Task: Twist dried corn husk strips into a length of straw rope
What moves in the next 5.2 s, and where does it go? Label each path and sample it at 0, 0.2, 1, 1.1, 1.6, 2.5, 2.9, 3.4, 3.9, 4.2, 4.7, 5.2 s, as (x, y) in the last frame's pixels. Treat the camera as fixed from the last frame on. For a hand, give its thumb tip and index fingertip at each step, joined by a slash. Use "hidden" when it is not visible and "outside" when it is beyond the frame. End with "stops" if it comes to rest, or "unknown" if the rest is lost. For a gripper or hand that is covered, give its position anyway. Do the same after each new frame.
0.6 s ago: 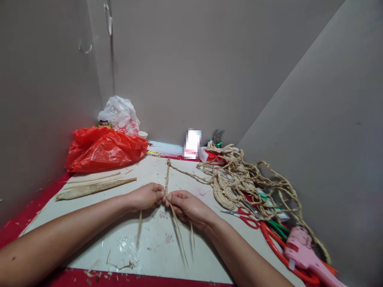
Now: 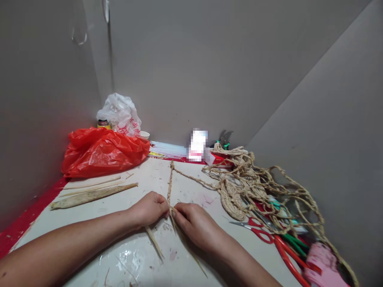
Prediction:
left hand: (168, 208)/(167, 217) (168, 207)/(166, 215) (173, 208)/(167, 213) (173, 208)/(166, 214) (176, 211)/(171, 218) (166, 209)/(168, 217) (166, 210)/(166, 191) (170, 216)/(177, 195) (171, 206)/(171, 214) (166, 209)/(169, 217) (171, 211)/(168, 219) (170, 210)/(166, 218)
right hand: (173, 211)/(177, 224) (173, 212)/(175, 226) (169, 198)/(169, 211) (165, 200)/(169, 218) (166, 212)/(168, 218) (167, 205)/(171, 214) (165, 204)/(171, 218) (168, 207)/(173, 213) (167, 207)/(171, 215) (169, 211)/(173, 221) (175, 213)/(179, 225) (168, 224)/(167, 234)

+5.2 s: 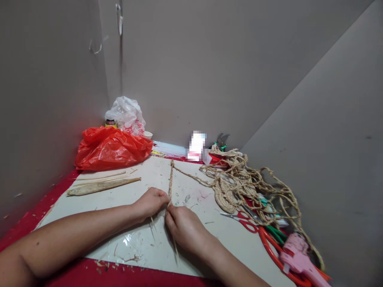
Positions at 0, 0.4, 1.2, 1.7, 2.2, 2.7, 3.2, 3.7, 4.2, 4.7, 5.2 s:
left hand: (171, 200)/(167, 207) (173, 201)/(171, 205) (170, 206)/(170, 213) (168, 200)/(170, 202) (169, 202)/(171, 211) (171, 204)/(168, 211) (172, 204)/(165, 209) (176, 201)/(170, 206) (170, 204)/(164, 211) (167, 223)/(168, 224) (147, 181)/(146, 186)
right hand: (168, 212)/(167, 221) (177, 194)/(181, 205) (170, 203)/(177, 212) (168, 202)/(172, 210) (169, 202)/(171, 213) (173, 206)/(178, 218) (170, 215)/(170, 223) (173, 193)/(174, 206) (168, 198)/(180, 214) (166, 202)/(173, 214) (166, 202)/(169, 211)

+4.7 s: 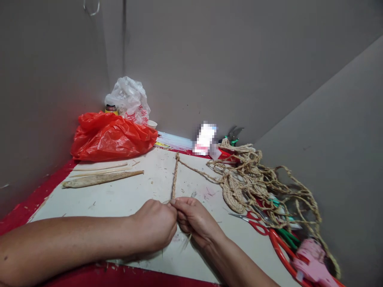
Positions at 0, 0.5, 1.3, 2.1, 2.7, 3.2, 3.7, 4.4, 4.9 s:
pale corn husk strip: (101, 167) (101, 167) (131, 184) (146, 223) (148, 225) (154, 226) (154, 231) (144, 227) (133, 217)
thin corn husk sliver: hidden hidden hidden hidden hidden hidden (74, 120) (110, 180) (110, 180)
left hand: (171, 221)/(171, 222) (150, 175)/(149, 181) (149, 158)/(146, 157) (171, 197)/(168, 194) (169, 198)/(168, 200) (187, 201)/(181, 199) (42, 49)/(60, 68) (170, 202)/(168, 200) (166, 200)/(165, 200)
right hand: (171, 199)/(177, 212) (171, 199)/(173, 209) (172, 197)/(173, 206) (174, 192)/(181, 204) (171, 193)/(182, 206) (171, 195)/(180, 206) (168, 199)/(178, 211) (173, 193)/(179, 204) (173, 193)/(176, 203)

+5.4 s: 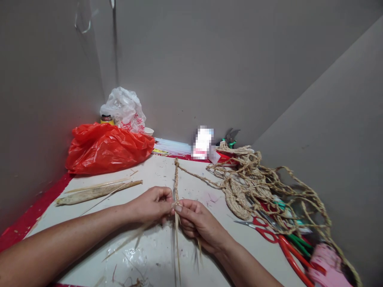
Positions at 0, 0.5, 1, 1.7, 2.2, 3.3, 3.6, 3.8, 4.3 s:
pale corn husk strip: (133, 237) (160, 234) (170, 214) (164, 233) (163, 232) (131, 237) (128, 234) (173, 214) (178, 212)
left hand: (174, 209)/(170, 207) (169, 200)/(170, 200) (172, 210)/(169, 214) (170, 210)/(166, 211) (173, 208)/(171, 209) (172, 204)/(175, 197) (175, 211)/(176, 214) (172, 210)/(172, 220) (177, 213)/(172, 220)
right hand: (177, 205)/(176, 215) (174, 201)/(176, 217) (175, 202)/(177, 216) (173, 203)/(175, 219) (172, 202)/(180, 219) (175, 206)/(177, 216) (175, 208)/(176, 219) (174, 211)/(177, 222) (171, 213)/(180, 226)

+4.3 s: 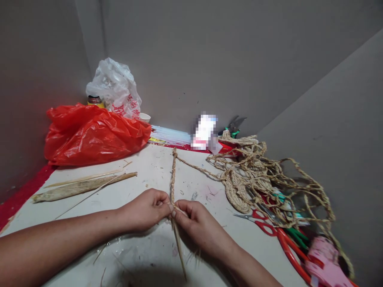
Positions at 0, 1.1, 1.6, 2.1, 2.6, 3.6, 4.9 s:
left hand: (173, 209)/(168, 216) (172, 210)/(166, 213) (177, 211)/(164, 214) (166, 213)/(168, 220) (175, 233)/(178, 222) (170, 213)/(168, 224) (176, 216)/(169, 225)
right hand: (167, 210)/(176, 223) (162, 232)/(161, 240) (166, 202)/(169, 219) (168, 206)/(172, 221) (165, 212)/(173, 223) (166, 218)/(171, 231) (166, 208)/(169, 229)

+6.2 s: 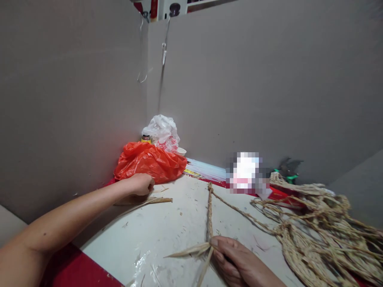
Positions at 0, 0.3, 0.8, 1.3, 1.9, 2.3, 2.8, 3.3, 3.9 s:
narrow tan corn husk strip: (141, 195) (148, 185) (170, 254) (164, 241) (161, 280) (169, 276) (155, 262) (142, 271) outside
left hand: (148, 192)/(149, 193) (157, 182)/(161, 180) (202, 236)/(202, 239) (196, 241)/(197, 246) (194, 238)/(197, 241) (208, 250)/(201, 244) (208, 243)/(203, 241) (199, 243)/(198, 244) (198, 241)/(195, 247)
right hand: (212, 238)/(223, 262) (209, 237)/(222, 259) (211, 237)/(222, 257) (211, 236)/(221, 254) (209, 236)/(220, 254) (209, 236)/(219, 254) (209, 234)/(216, 256) (198, 237)/(211, 259) (198, 240)/(204, 258)

